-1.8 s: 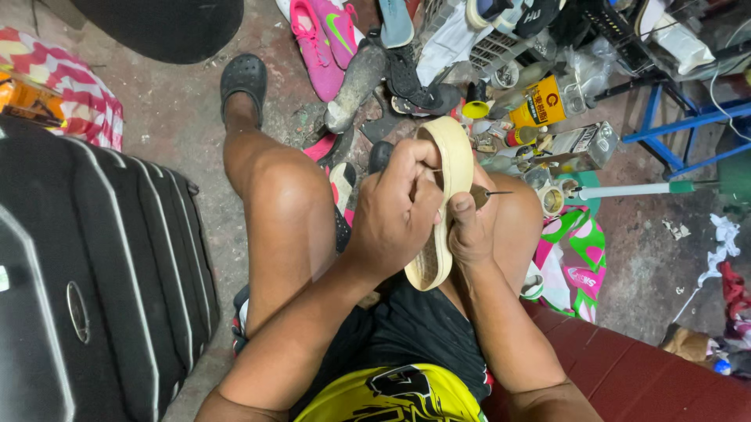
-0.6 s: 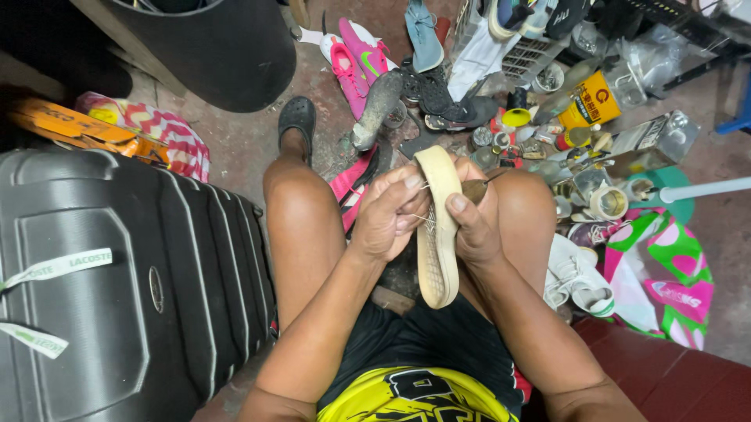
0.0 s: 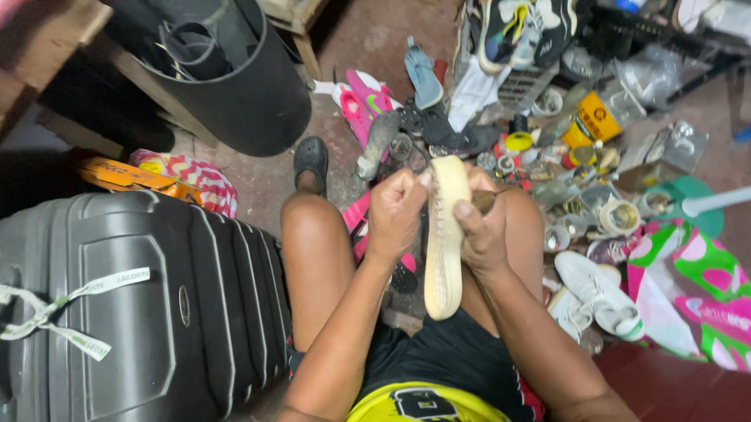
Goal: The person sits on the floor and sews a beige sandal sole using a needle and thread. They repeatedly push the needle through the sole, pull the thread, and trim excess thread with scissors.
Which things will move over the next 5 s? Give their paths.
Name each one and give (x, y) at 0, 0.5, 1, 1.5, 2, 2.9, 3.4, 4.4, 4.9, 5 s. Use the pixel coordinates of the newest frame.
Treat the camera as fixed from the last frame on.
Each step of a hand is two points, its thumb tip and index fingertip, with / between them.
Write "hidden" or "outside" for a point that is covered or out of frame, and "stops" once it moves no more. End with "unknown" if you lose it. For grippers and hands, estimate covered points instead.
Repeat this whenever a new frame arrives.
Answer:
beige rubber shoe sole: (445, 237) (512, 244) (500, 250) (418, 220) (405, 185) (351, 172) (337, 166) (358, 198) (350, 182) (349, 182)
wooden-handled sewing awl: (485, 200) (514, 214) (547, 229) (490, 219) (447, 208) (376, 189) (361, 187) (398, 193) (378, 196) (376, 195)
left hand: (428, 179)/(412, 205) (344, 227)/(353, 237) (527, 281)/(499, 176) (441, 232)/(413, 159) (423, 198)/(397, 143) (371, 192)/(338, 136) (360, 187)/(319, 135) (375, 212)/(354, 151) (369, 201)/(340, 149) (369, 201)/(337, 148)
right hand: (458, 198)/(455, 197) (595, 180)/(526, 155) (530, 243)/(504, 209) (496, 188)/(489, 185) (355, 263)/(340, 252) (374, 193)/(365, 176) (356, 185)/(345, 171) (383, 192)/(386, 196) (375, 196)/(366, 180) (372, 198)/(363, 182)

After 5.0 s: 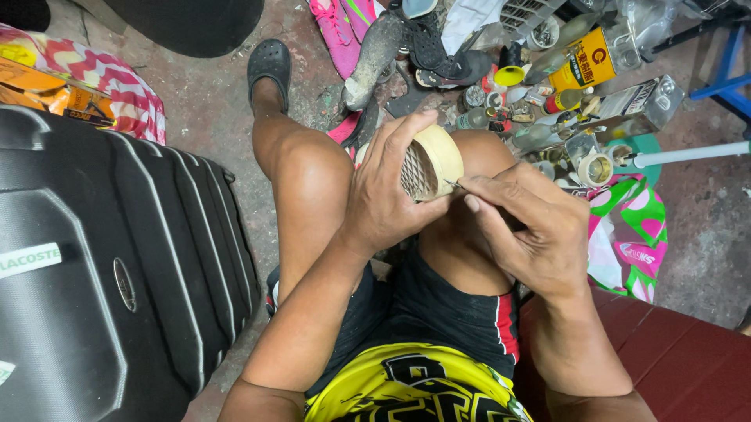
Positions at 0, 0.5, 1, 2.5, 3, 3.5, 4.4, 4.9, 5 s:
beige rubber shoe sole: (428, 164) (436, 160) (442, 182) (439, 168) (443, 165) (436, 167) (484, 194) (512, 182) (518, 173)
wooden-handled sewing awl: (487, 199) (487, 204) (492, 203) (488, 196) (522, 174) (533, 158) (532, 163) (561, 180) (559, 182)
left hand: (447, 190)/(426, 111) (447, 176)/(425, 114) (451, 208)/(447, 133) (443, 197)/(441, 122) (449, 196)/(446, 119) (452, 188)/(431, 112) (500, 194)/(495, 180) (520, 199)/(522, 183) (526, 199)/(529, 184)
right hand: (474, 200)/(470, 176) (481, 210)/(475, 187) (468, 198)/(470, 211) (471, 191)/(482, 197) (497, 173)/(505, 149) (527, 135)/(524, 133) (527, 168)/(528, 141) (541, 174)/(551, 145) (541, 177)/(548, 149)

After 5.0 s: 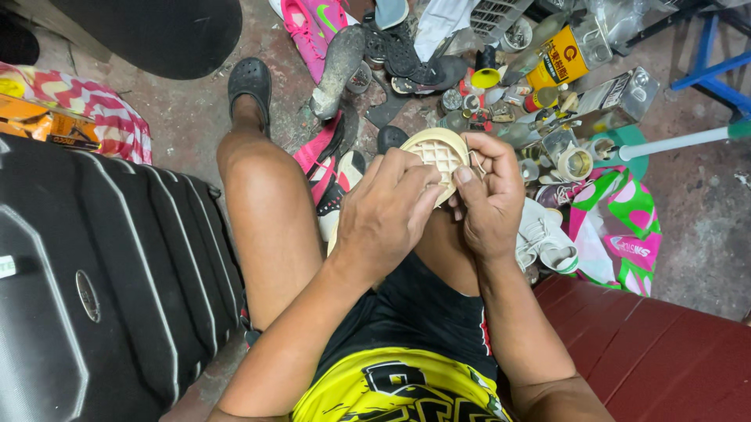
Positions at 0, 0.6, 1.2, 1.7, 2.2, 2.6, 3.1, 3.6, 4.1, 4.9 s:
beige rubber shoe sole: (432, 166) (423, 204) (424, 202) (401, 163) (361, 156) (349, 162) (372, 197) (371, 206) (350, 209) (371, 217)
wooden-handled sewing awl: (480, 173) (492, 184) (474, 216) (483, 216) (402, 197) (383, 201) (424, 224) (426, 228) (398, 249) (412, 229)
left hand: (436, 191)/(433, 176) (415, 202)/(413, 197) (396, 155)/(421, 164) (375, 109)/(398, 138) (331, 111)/(358, 131) (317, 118)/(340, 137) (343, 146)/(375, 172) (355, 147)/(380, 188) (334, 163)/(354, 182) (368, 158)/(386, 200)
right hand: (461, 169)/(468, 141) (468, 177)/(480, 149) (439, 210)/(468, 183) (460, 207)/(465, 192) (397, 197)/(384, 175) (389, 209)/(367, 179) (399, 226)/(410, 230) (404, 223)/(406, 217) (380, 241)/(383, 237) (384, 236)/(390, 232)

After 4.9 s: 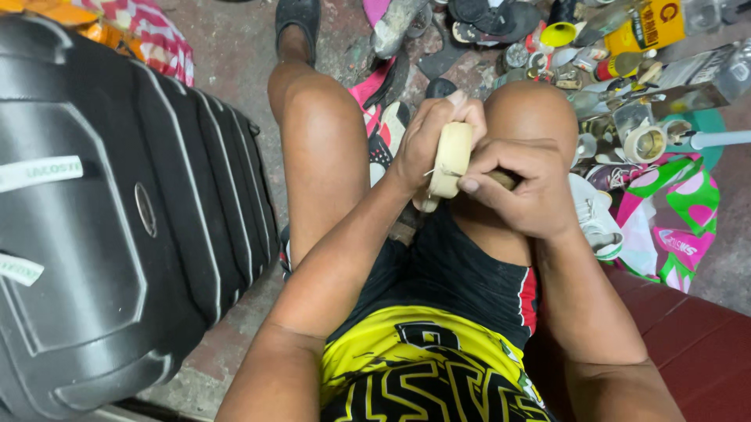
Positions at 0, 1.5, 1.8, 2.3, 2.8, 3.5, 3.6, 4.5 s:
beige rubber shoe sole: (448, 162) (445, 140) (450, 140) (459, 168) (456, 156) (457, 169) (459, 174) (472, 165)
wooden-handled sewing awl: (498, 179) (498, 195) (500, 199) (516, 192) (510, 182) (510, 181) (523, 174) (574, 164)
left hand: (459, 92)/(467, 145) (424, 91)/(434, 112) (427, 91)/(435, 109) (448, 108)/(459, 145) (458, 93)/(463, 123) (481, 118)/(469, 126) (481, 121)/(473, 135) (484, 109)/(483, 142)
right hand: (463, 183)/(470, 181) (481, 186)/(472, 157) (482, 189)/(475, 159) (492, 193)/(496, 191) (483, 176)/(499, 174) (484, 169)/(503, 169) (488, 166)/(502, 171) (598, 126)/(575, 117)

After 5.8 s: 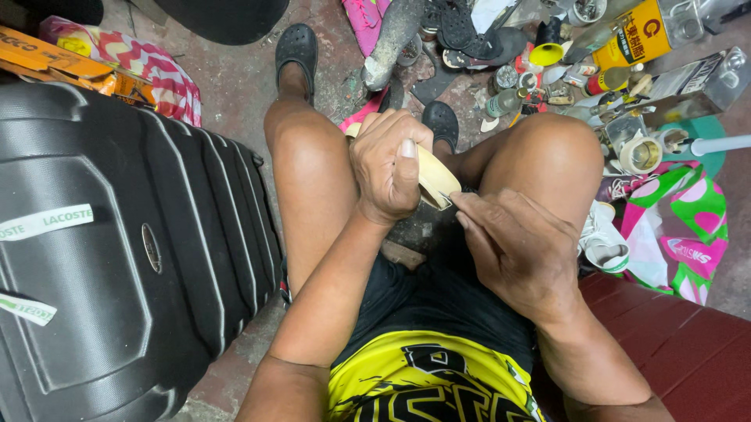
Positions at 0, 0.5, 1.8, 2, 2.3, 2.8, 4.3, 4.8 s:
beige rubber shoe sole: (432, 176) (455, 194) (469, 216) (480, 203) (455, 196) (481, 182) (508, 232) (501, 248)
wooden-handled sewing awl: (460, 207) (493, 234) (519, 223) (539, 204) (542, 201) (547, 196) hidden hidden
left hand: (416, 140)/(422, 151) (448, 155)/(448, 165) (481, 164)/(478, 182) (496, 150)/(493, 178) (470, 160)/(472, 181) (483, 121)/(473, 137) (539, 188)/(548, 177) (518, 203)/(517, 200)
right hand: (461, 217)/(458, 196) (484, 237)/(486, 225) (522, 196)/(515, 198) (565, 187)/(541, 189) outside/(710, 182) (512, 195)/(543, 173) (564, 194)/(556, 169) (533, 197)/(529, 173)

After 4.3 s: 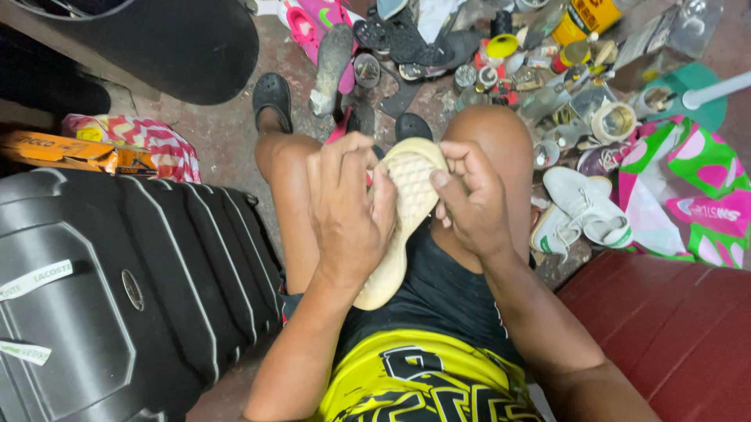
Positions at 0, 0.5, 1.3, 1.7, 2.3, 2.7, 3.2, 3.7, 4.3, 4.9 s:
beige rubber shoe sole: (401, 217) (391, 232) (375, 224) (372, 181) (326, 119) (303, 92) (296, 102) (312, 103) (285, 109) (275, 112)
wooden-handled sewing awl: hidden hidden (430, 184) (413, 200) (400, 116) (368, 108) (366, 120) (405, 130) (375, 147) (346, 163)
left hand: (381, 170)/(376, 160) (381, 188)/(384, 185) (394, 237)/(356, 142) (318, 191)/(347, 174) (332, 134)/(335, 139) (337, 128)/(334, 127) (331, 145)/(334, 142) (353, 172)/(338, 153) (301, 121)/(333, 116) (273, 121)/(296, 115)
right hand: (438, 173)/(435, 152) (417, 181)/(415, 160) (397, 208)/(398, 136) (369, 223)/(374, 151) (373, 109)/(374, 122) (340, 106)/(332, 102) (345, 119)/(327, 116) (380, 126)/(386, 144) (382, 145)/(369, 156) (333, 169)/(328, 149)

